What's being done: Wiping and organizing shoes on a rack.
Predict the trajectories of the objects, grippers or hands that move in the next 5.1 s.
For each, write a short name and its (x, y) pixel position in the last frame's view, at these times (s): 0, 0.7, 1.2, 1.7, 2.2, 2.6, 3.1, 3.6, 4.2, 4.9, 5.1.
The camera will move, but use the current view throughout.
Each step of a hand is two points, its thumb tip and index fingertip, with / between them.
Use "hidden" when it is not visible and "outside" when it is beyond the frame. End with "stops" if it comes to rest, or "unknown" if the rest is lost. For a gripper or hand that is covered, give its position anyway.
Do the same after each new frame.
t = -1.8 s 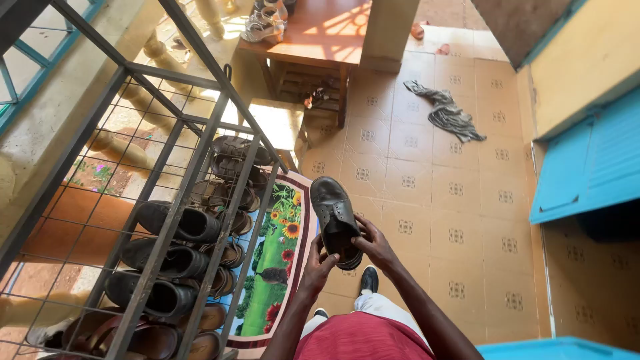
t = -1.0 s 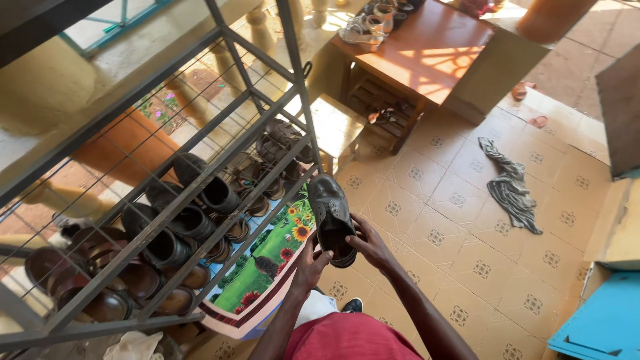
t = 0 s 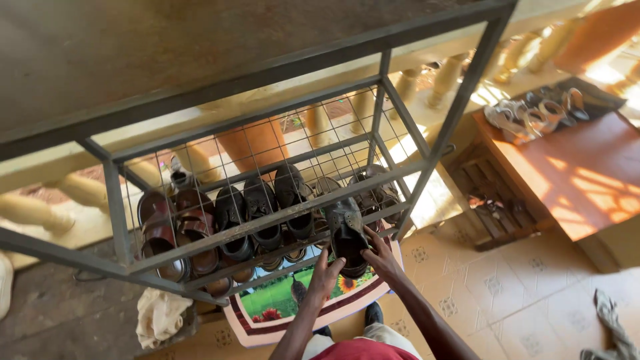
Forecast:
black leather lace-up shoe: (347, 232) (345, 188) (340, 183) (339, 179) (335, 187) (335, 187) (335, 187) (335, 187) hidden hidden hidden
left hand: (343, 258)/(333, 238) (346, 217)/(330, 208) (344, 207)/(323, 200) (345, 206)/(325, 200) (333, 315)/(325, 313) unknown
right hand: (364, 252)/(364, 225) (357, 209)/(353, 200) (347, 198)/(347, 185) (347, 198)/(347, 183) (354, 214)/(352, 195) (336, 257)/(324, 245) (298, 315)/(283, 307) (259, 358)/(242, 355) outside outside outside

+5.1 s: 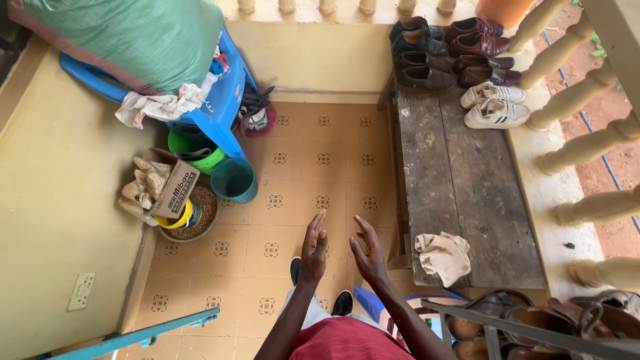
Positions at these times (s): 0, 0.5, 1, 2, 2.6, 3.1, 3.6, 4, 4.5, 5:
left hand: (323, 232)/(320, 213) (312, 175)/(309, 159) (315, 137)/(315, 124) (365, 81)/(364, 73) (385, 45)/(391, 40) (396, 39)/(406, 38) (426, 28)/(437, 29) (446, 31)/(456, 32) (460, 32)/(469, 37) (468, 39)/(473, 48)
right hand: (351, 238)/(357, 217) (336, 186)/(343, 167) (337, 150)/(347, 134) (381, 97)/(391, 84) (395, 70)/(409, 61) (402, 64)/(418, 61) (427, 58)/(443, 57) (446, 55)/(462, 57) (456, 54)/(472, 57) (463, 62)/(478, 67)

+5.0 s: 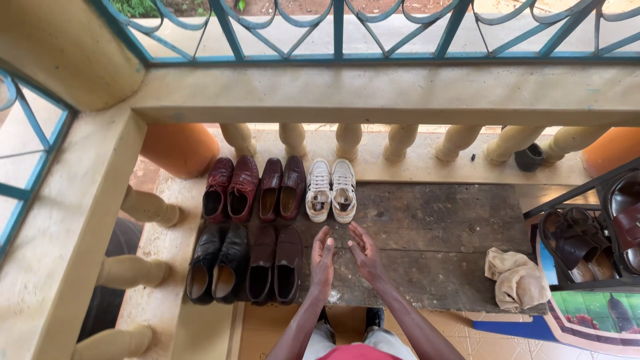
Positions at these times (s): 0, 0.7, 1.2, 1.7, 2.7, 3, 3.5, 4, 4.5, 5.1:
white sneaker with black stripes: (318, 190) (318, 190) (320, 192) (322, 198) (380, 226) (407, 241) (453, 272) (483, 289) (467, 270) (457, 263)
white sneaker with black stripes: (344, 190) (344, 190) (345, 190) (347, 196) (414, 234) (445, 257) (519, 304) (572, 333) (564, 300) (551, 279)
left hand: (329, 239)/(326, 226) (321, 223)/(317, 222) (320, 214)/(313, 219) (322, 225)/(318, 223) (373, 259)/(371, 256) (394, 273)/(393, 271) (437, 303)/(434, 303) (466, 319)/(464, 320) (452, 298)/(454, 305) (450, 291)/(453, 297)
right hand: (349, 242)/(353, 223) (345, 225)/(358, 216) (345, 215)/(358, 214) (349, 224)/(355, 219) (402, 269)/(412, 264) (425, 289)/(435, 284) (477, 327)/(480, 318) (510, 348)/(520, 341) (500, 321)/(505, 313) (499, 305)/(504, 298)

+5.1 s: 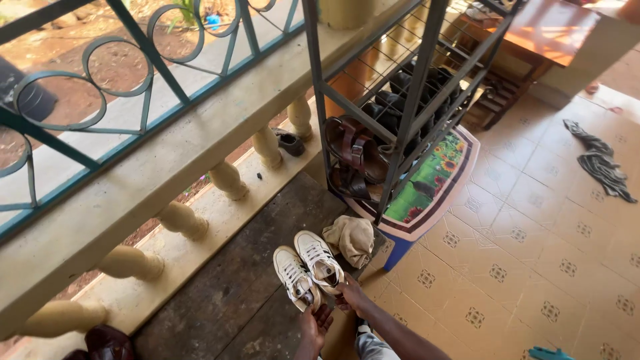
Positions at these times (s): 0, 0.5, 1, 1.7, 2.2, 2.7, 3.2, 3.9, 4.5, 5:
white sneaker with black stripes: (296, 278) (300, 279) (294, 285) (281, 289) (274, 289) (276, 287) (269, 280) (301, 293) (335, 285) (336, 282)
white sneaker with black stripes: (319, 261) (319, 257) (313, 263) (302, 255) stops
beige wiping cloth: (350, 239) (350, 239) (350, 239) (350, 239) (335, 242) (336, 249) (326, 245) (320, 258) (361, 248) (357, 239)
left hand: (312, 302)/(319, 302) (320, 300)/(328, 296) (317, 307)/(319, 305) (300, 304)/(306, 301) (286, 307)/(292, 302) (279, 300)/(284, 297) (277, 298)/(276, 295) (318, 305)/(314, 292) (344, 292)/(344, 281) (373, 285)/(361, 269)
right hand: (337, 284)/(341, 270) (341, 276)/(345, 261) (337, 283)/(335, 272) (333, 267)/(334, 251) (334, 253)/(332, 230) (341, 252)/(343, 241) (328, 246)/(328, 244) (318, 282)/(317, 266) (358, 269)/(358, 250) (361, 288)/(351, 271)

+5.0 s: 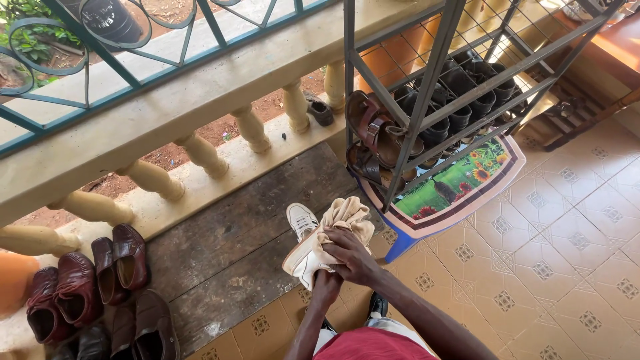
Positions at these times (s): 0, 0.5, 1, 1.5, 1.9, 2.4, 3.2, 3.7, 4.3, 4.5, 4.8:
white sneaker with black stripes: (312, 254) (312, 255) (313, 253) (314, 259) (322, 253) (316, 254) (321, 255) (322, 247) (320, 255) (324, 255) (326, 254)
beige wiping cloth: (346, 222) (339, 220) (338, 230) (341, 231) (342, 220) (340, 236) (344, 236) (336, 250) (346, 239) (346, 239) (351, 231)
left hand: (345, 268)/(340, 250) (347, 263)/(340, 246) (351, 263)/(345, 248) (356, 270)/(348, 264) (355, 272)/(350, 265) (353, 267)/(348, 258) (356, 269)/(349, 260) (354, 272)/(346, 253) (357, 273)/(354, 261) (357, 272)/(354, 264) (353, 269)/(347, 263)
right hand: (329, 264)/(323, 245) (325, 267)/(312, 254) (323, 274)/(312, 256) (326, 259)/(321, 241) (338, 233)/(344, 212) (333, 277)/(317, 256) (337, 258)/(324, 242) (327, 279)/(314, 263) (337, 262)/(322, 252) (342, 252)/(332, 238) (352, 241)/(347, 223)

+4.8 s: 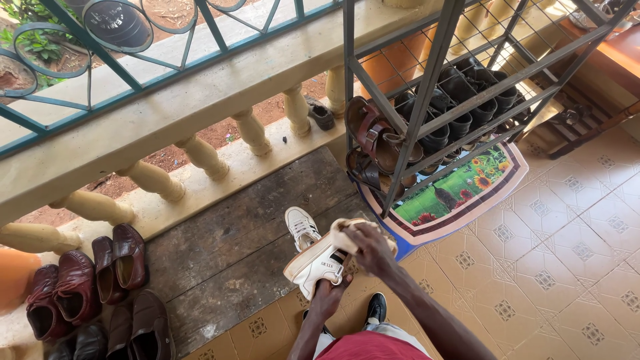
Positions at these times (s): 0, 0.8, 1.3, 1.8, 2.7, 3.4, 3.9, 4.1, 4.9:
white sneaker with black stripes: (323, 260) (321, 261) (317, 263) (317, 261) (308, 267) stops
beige wiping cloth: (349, 237) (346, 245) (342, 247) (345, 239) (326, 250) (326, 249) (339, 243) (334, 242) (336, 249)
left hand: (349, 276)/(344, 270) (350, 277)/(346, 265) (345, 277)/(340, 268) (341, 278)/(336, 272) (341, 281)/(336, 277) (339, 282)/(336, 276) (338, 283)/(333, 282) (335, 283)/(329, 274) (334, 284)/(328, 273)
right hand: (348, 248)/(344, 230) (347, 258)/(337, 239) (343, 259)/(334, 239) (347, 252)/(339, 232) (333, 262)/(321, 238) (328, 264)/(318, 233) (336, 251)/(325, 234) (336, 251)/(326, 235) (335, 260)/(326, 242)

